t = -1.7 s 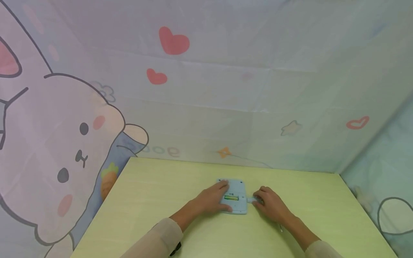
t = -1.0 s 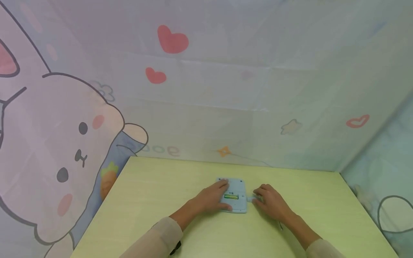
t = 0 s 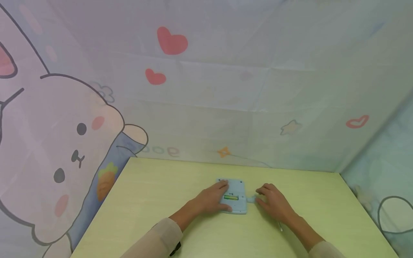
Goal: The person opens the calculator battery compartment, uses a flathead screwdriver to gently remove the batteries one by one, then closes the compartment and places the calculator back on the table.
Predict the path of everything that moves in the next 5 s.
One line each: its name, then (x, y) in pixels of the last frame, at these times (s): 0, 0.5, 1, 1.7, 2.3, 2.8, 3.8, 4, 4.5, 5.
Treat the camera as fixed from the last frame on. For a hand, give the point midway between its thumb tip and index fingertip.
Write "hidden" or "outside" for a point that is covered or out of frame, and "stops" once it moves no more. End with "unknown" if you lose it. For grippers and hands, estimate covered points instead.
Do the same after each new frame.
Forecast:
yellow-handled screwdriver: (280, 226) (280, 226) (280, 226) (280, 226) (265, 204) (267, 203) (266, 194) (264, 191) (258, 189) (254, 187)
right hand: (252, 192) (255, 191) (259, 191) (260, 191) (265, 195) (269, 201) (263, 189) (261, 188) (256, 188) (250, 187)

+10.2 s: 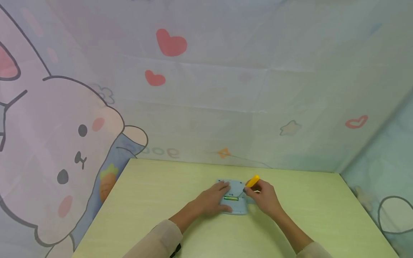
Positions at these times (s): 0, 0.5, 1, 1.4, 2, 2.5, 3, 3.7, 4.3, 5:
yellow-handled screwdriver: (249, 186) (253, 186) (244, 188) (248, 186) (253, 185) (255, 185) (255, 185) (257, 183) (262, 182) (265, 180)
right hand: (242, 184) (245, 184) (238, 186) (240, 184) (245, 182) (247, 181) (246, 181) (249, 180) (255, 178) (259, 178)

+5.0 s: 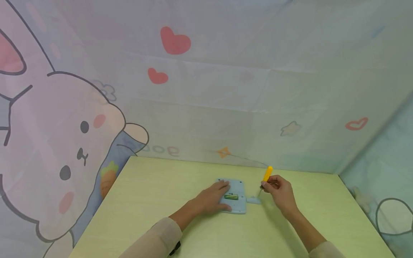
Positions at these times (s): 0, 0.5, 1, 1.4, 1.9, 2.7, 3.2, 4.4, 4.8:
yellow-handled screwdriver: (265, 180) (268, 179) (270, 182) (268, 187) (268, 190) (267, 194) (265, 196) (264, 193) (264, 193)
right hand: (259, 178) (262, 178) (263, 180) (262, 184) (262, 188) (262, 191) (261, 193) (262, 191) (258, 188)

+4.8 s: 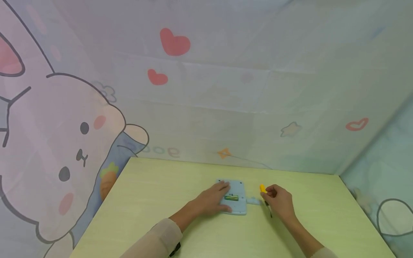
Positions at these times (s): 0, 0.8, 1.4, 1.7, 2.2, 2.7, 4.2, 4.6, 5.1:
right hand: (259, 189) (247, 190) (241, 192) (239, 192) (238, 191) (234, 192) (233, 194) (234, 193) (235, 190)

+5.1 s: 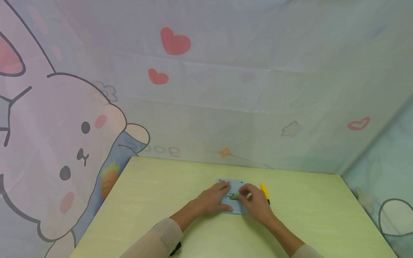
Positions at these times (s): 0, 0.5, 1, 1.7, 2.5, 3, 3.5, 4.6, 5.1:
green battery: (235, 196) (242, 193) (247, 191) (252, 191) (255, 194) (256, 199) (256, 205) (255, 211) (255, 211)
right hand: (236, 190) (241, 184) (246, 182) (248, 183) (251, 185) (250, 190) (250, 194) (251, 200) (250, 200)

